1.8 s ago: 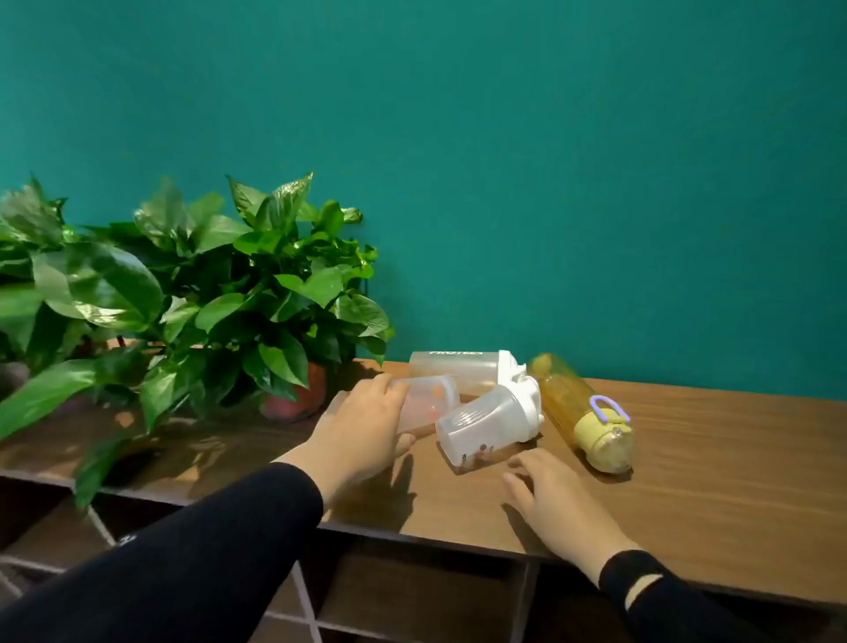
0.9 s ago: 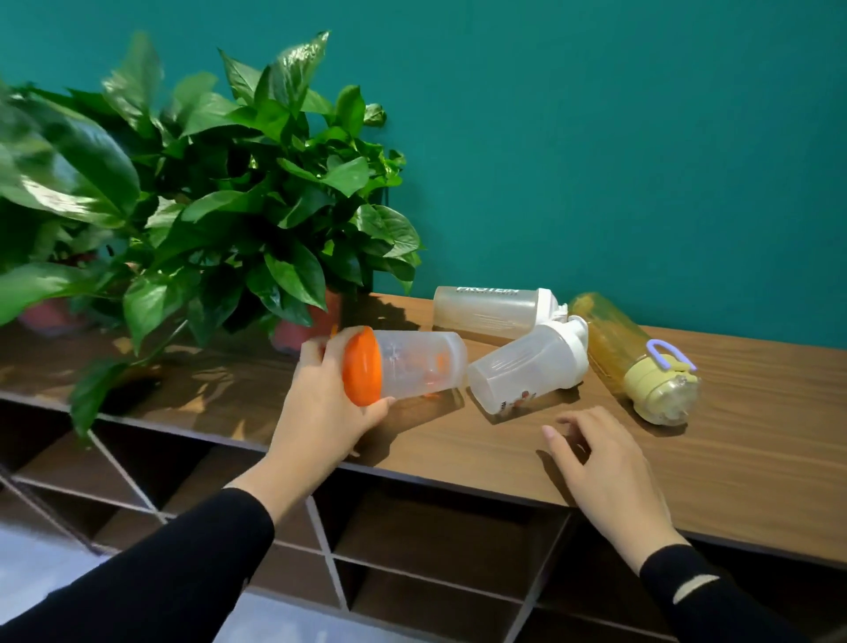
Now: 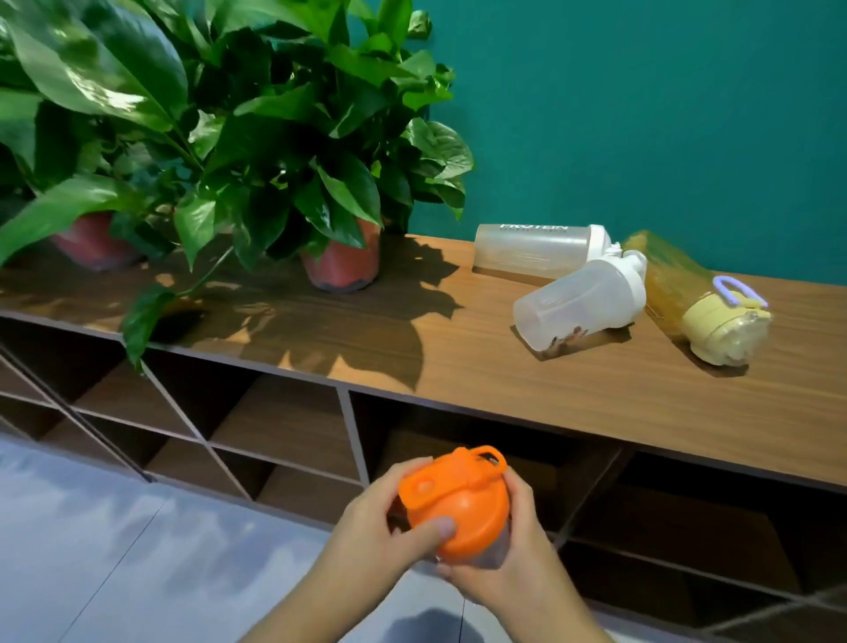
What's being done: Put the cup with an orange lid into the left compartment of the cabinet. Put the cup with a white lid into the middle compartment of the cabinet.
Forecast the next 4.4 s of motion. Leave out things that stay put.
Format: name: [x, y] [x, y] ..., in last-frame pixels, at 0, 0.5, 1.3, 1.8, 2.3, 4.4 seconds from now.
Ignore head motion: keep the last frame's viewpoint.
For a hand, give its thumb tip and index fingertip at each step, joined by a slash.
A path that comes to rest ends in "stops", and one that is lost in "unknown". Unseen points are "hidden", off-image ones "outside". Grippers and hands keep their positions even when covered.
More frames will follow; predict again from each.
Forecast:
clear shaker cup with orange lid: [458, 512] [422, 452] [421, 446] [447, 454] stops
short clear shaker cup with white lid: [582, 302] [582, 302] [582, 302] [582, 302] [606, 304] [516, 466]
left hand: [462, 528]/[442, 457] [425, 447]/[407, 417] [409, 441]/[394, 421] [559, 347]/[541, 290] [598, 351]/[574, 279] [510, 498]/[509, 490]
right hand: [418, 585]/[482, 458] [406, 482]/[450, 422] [432, 475]/[442, 463] [605, 365]/[594, 355] [627, 355]/[638, 323] [501, 474]/[536, 455]

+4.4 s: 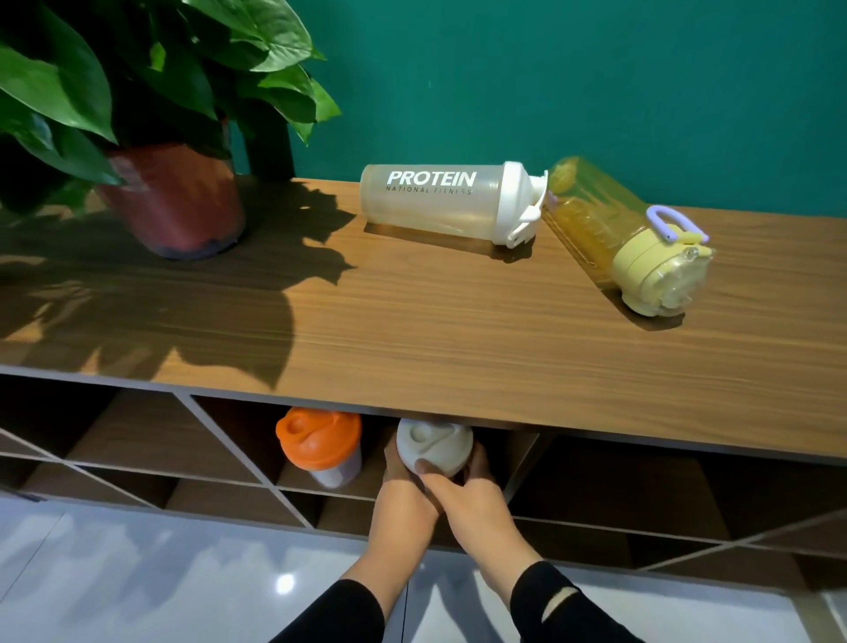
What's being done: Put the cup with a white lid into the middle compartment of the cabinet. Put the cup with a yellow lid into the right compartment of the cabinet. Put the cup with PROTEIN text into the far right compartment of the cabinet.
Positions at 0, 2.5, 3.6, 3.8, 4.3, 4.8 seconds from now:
yellow bottle with purple loop: [626, 237] [627, 504] [590, 474] stops
tall shaker cup with PROTEIN text: [453, 202] [453, 202] [453, 202] [453, 202] [457, 208] [594, 213]
left hand: [433, 485]/[431, 476] [641, 559]/[610, 494] [596, 522]/[591, 471] [632, 489]/[643, 464] [473, 256]/[467, 152] [596, 285]/[577, 171]

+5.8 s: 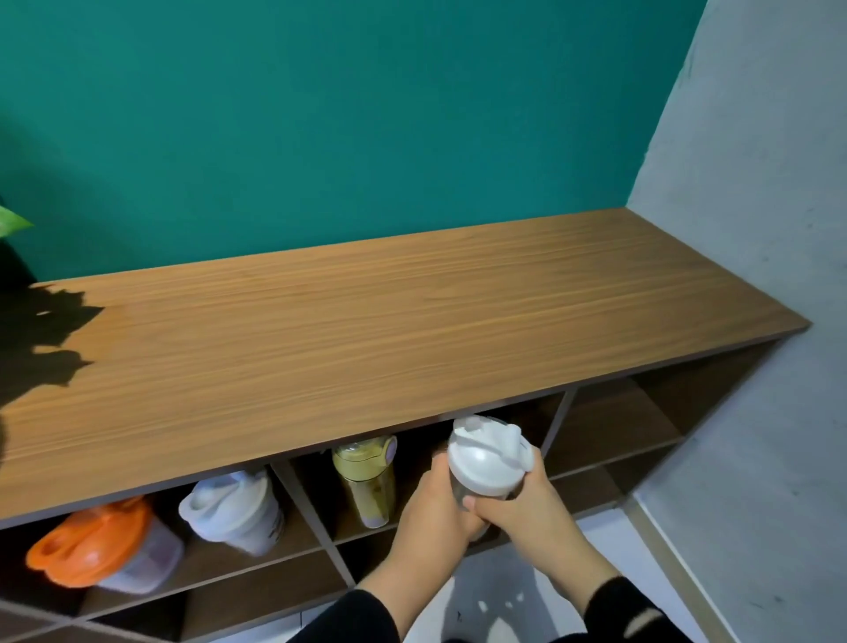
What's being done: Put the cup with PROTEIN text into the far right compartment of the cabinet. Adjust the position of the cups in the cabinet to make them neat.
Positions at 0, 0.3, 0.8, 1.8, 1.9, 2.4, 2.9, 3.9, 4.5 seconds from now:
tall shaker cup with PROTEIN text: [486, 467] [474, 450] [477, 448] stops
left hand: [498, 504]/[479, 454] [475, 479]/[460, 484] [464, 488]/[439, 453] [424, 535]/[420, 502] [401, 551]/[396, 525] [365, 513]/[343, 468] [356, 519]/[362, 486] [208, 551]/[197, 526] [81, 622]/[34, 621]
right hand: [461, 504]/[499, 434] [457, 481]/[484, 441] [468, 462]/[502, 432] [465, 511]/[460, 520] [437, 507]/[433, 490] [394, 504]/[388, 458] [409, 505]/[407, 497] [261, 529]/[280, 486] [175, 588]/[183, 557]

